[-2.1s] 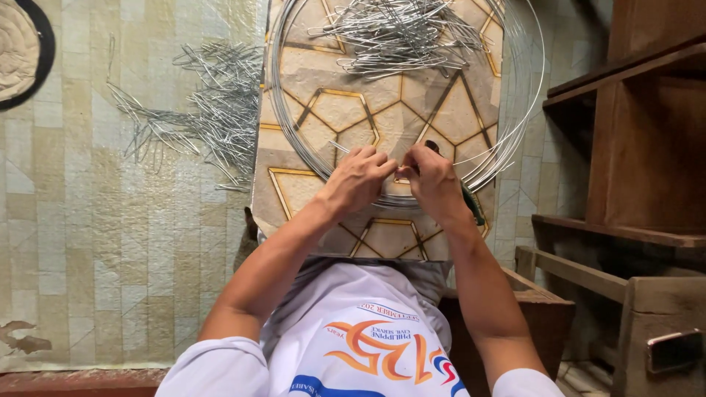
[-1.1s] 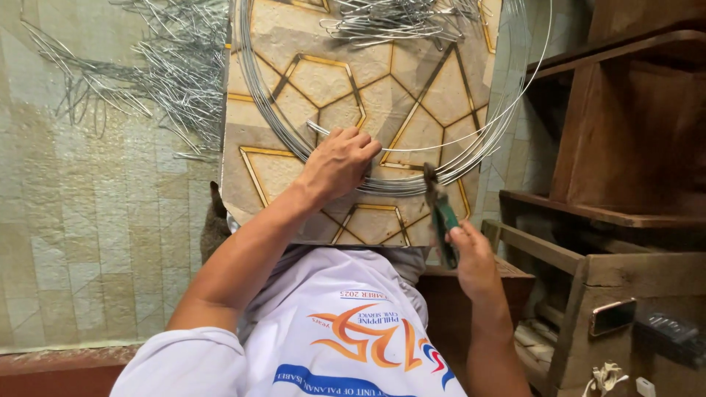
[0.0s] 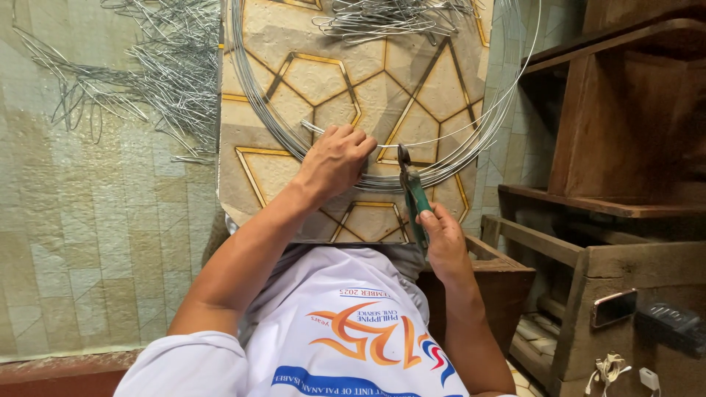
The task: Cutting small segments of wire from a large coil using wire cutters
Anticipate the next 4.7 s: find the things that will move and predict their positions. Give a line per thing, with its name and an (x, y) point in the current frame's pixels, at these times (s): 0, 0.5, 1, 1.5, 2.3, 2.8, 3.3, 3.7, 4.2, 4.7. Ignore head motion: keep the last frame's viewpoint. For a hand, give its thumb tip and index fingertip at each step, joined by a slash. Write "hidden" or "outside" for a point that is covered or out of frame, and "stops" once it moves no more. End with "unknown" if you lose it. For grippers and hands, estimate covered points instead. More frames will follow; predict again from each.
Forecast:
short silver wire segment: (347, 140) (348, 140) (347, 140) (347, 137) (351, 143) (351, 143) (350, 144) (350, 144) (354, 156) (358, 157)
left hand: (361, 158)/(364, 152) (364, 158)/(365, 152) (363, 157)/(365, 152) (360, 154)/(364, 151) (363, 159)/(369, 155) (362, 164)/(369, 158) (363, 162)/(371, 158) (364, 164)/(371, 158) (367, 173)/(372, 170) (372, 176)/(379, 171)
right hand: (426, 209)/(417, 222) (418, 209)/(413, 222) (420, 209)/(412, 206) (424, 212)/(418, 206) (428, 215)/(420, 208) (429, 217)/(422, 206) (426, 218)/(421, 207) (427, 218)/(422, 205) (409, 222)/(419, 208) (399, 219)/(410, 222)

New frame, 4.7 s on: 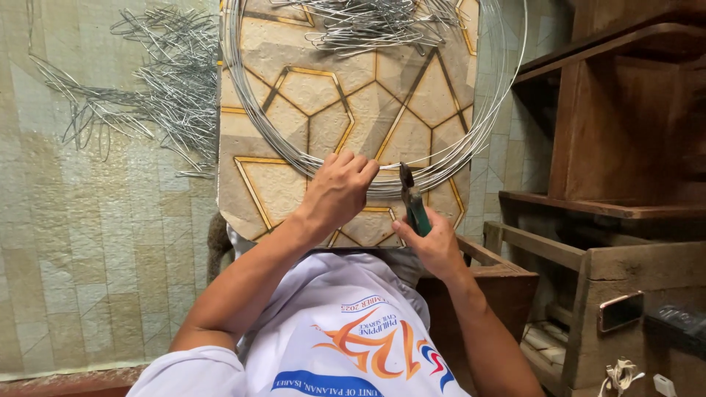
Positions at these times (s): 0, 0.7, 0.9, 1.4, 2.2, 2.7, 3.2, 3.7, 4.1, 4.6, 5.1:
green-handled wire cutters: (413, 203) (413, 201) (413, 202) (410, 205) (443, 220) stops
short silver wire segment: hidden hidden hidden (351, 160) (348, 149) (266, 108) (352, 144) (419, 181) (348, 97) stops
short silver wire segment: (349, 164) (351, 164) (351, 165) (351, 162) (351, 153) (256, 123) (351, 149) (361, 182) (363, 167) (365, 149) hidden
left hand: (363, 182)/(369, 177) (365, 184)/(372, 178) (366, 184)/(371, 178) (366, 171)/(369, 170) (367, 164)/(368, 163) (276, 126)/(287, 105) (376, 158)/(386, 141) (400, 181)/(413, 166) (352, 123)/(362, 117) (390, 152)/(395, 150) (386, 159)/(387, 162)
right hand: (391, 223)/(403, 226) (397, 219)/(409, 229) (398, 219)/(409, 233) (401, 221)/(399, 222) (401, 163)/(406, 148) (412, 154)/(409, 151) (398, 159)/(395, 157) (381, 160)/(373, 153) (394, 150)/(392, 148) (393, 149)/(407, 142) (382, 148)/(417, 137)

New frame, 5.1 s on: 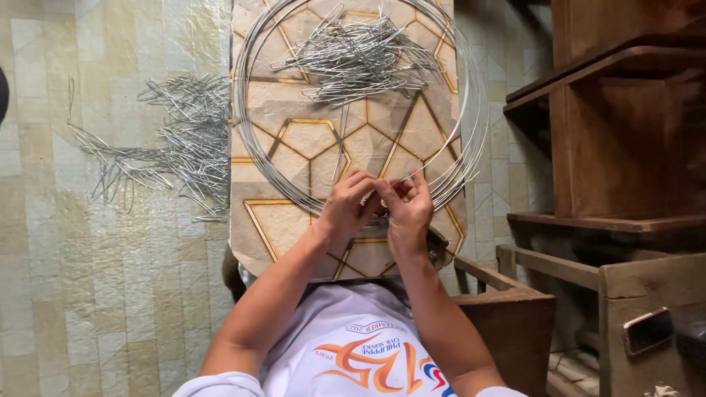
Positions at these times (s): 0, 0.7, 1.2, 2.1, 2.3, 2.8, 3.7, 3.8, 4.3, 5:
short silver wire segment: hidden hidden hidden hidden hidden (357, 187) (375, 180) (370, 178) stops
left hand: (383, 191)/(384, 194) (383, 191)/(382, 193) (385, 191)/(383, 194) (379, 184)/(383, 182) (378, 182)/(381, 181) (379, 184)/(380, 180) (400, 181)/(394, 183) (391, 179)/(381, 183) (373, 179)/(374, 182) (379, 181)/(381, 177)
right hand: (379, 182)/(412, 169) (390, 176)/(399, 176) (391, 177)/(397, 177) (394, 172)/(397, 175) (394, 170)/(397, 175) (444, 149)/(444, 151) (418, 168)/(422, 168) (414, 171)/(417, 170) (409, 171)/(413, 171) (417, 167)/(414, 162)

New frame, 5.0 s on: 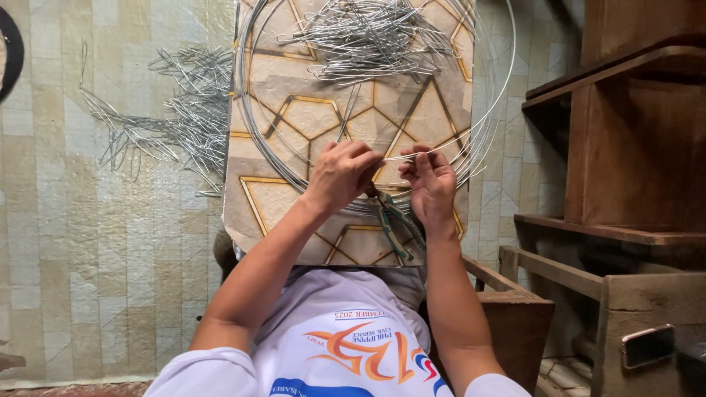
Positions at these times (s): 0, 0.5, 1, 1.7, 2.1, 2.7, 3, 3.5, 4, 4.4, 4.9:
green-handled wire cutters: (392, 218) (392, 218) (392, 218) (392, 218) (392, 218) (392, 218) (392, 218) (389, 208) (413, 207) (414, 199) (416, 199)
short silver wire segment: (366, 160) (349, 161) (348, 166) (348, 166) (354, 168) (356, 168) (355, 162) (356, 151) stops
left hand: (378, 165)/(381, 161) (366, 161)/(369, 160) (363, 161)/(359, 167) (364, 168)/(358, 172) (368, 172)/(364, 176) (372, 169)/(365, 172) (375, 164)/(368, 166) (366, 152)/(368, 152) stops
right hand: (420, 155)/(418, 149) (405, 178)/(419, 161) (374, 164)/(379, 162) (376, 166)/(379, 163) (383, 171)/(386, 171) (384, 172)/(386, 174) (379, 166)/(381, 163) (376, 237)/(400, 222) (418, 220)/(416, 227) (420, 207)/(415, 214) (412, 206)/(410, 212)

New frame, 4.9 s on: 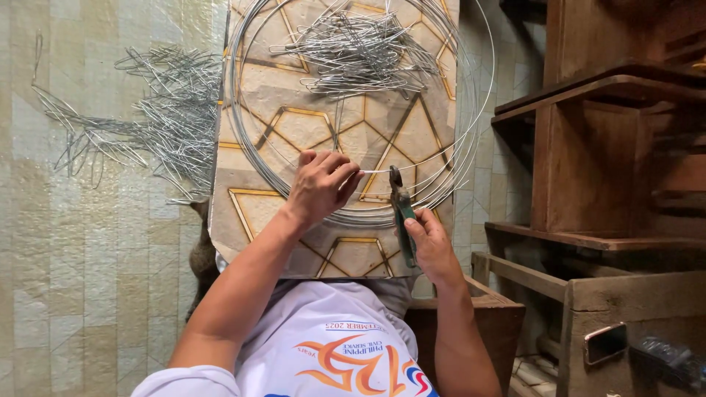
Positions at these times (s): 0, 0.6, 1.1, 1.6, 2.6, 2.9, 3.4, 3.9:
green-handled wire cutters: (403, 213) (405, 216) (407, 216) (385, 225) (388, 219) stops
short silver wire segment: (347, 170) (348, 173) (348, 177) (329, 186) (331, 181) stops
left hand: (360, 170)/(359, 171) (361, 173)/(359, 174) (362, 175)/(360, 177) (340, 183)/(340, 185) (343, 180)/(343, 181) stops
right hand: (401, 221)/(399, 226) (406, 233)/(405, 212) (384, 237)/(397, 228) (368, 243)/(376, 249) (373, 232)/(379, 248) (366, 252)/(385, 248) (369, 240)/(382, 250) (383, 243)/(383, 247)

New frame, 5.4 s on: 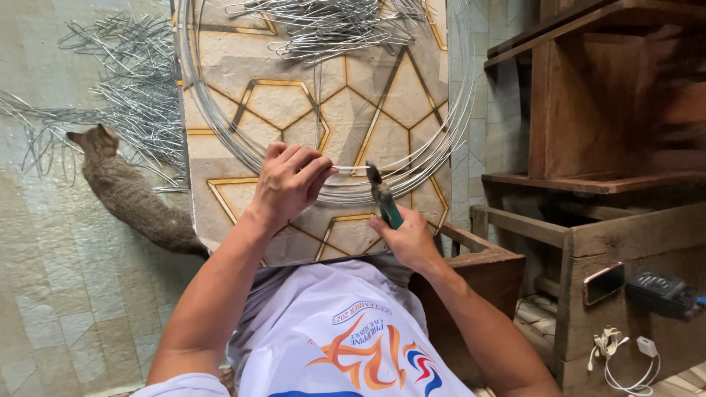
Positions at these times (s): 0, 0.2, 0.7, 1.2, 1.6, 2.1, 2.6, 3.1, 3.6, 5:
green-handled wire cutters: (383, 200) (382, 198) (417, 136) (395, 132) (394, 131) (391, 136) (394, 134) (400, 125) (405, 110) (391, 89)
large coil of silver wire: (323, 68) (333, 65) (333, 65) (333, 65) (333, 65) (333, 65) (333, 65) (333, 65) (333, 65) (327, 55)
short silver wire segment: (318, 101) (318, 101) (318, 101) (318, 101) (321, 102) (324, 103) (331, 61) hidden hidden hidden
short silver wire segment: (320, 167) (319, 165) (324, 169) (311, 175) (322, 22) (317, 56) (312, 89) (307, 120) (272, 123) (280, 128)
left hand: (333, 163)/(329, 166) (332, 162)/(328, 165) (334, 168)/(331, 168) (320, 175)/(317, 175) (356, 50)/(359, 14) (324, 86)/(313, 79) (329, 86)/(332, 76) (294, 96)/(320, 90) (267, 108)/(275, 92) (271, 110)/(280, 99)
right hand: (371, 221)/(383, 233) (369, 222)/(384, 234) (409, 157)/(429, 141) (386, 155)/(414, 129) (388, 156)/(419, 131) (386, 160)/(417, 135) (388, 158)/(419, 134) (391, 148)/(422, 126) (402, 131)/(425, 112) (437, 89)/(434, 71)

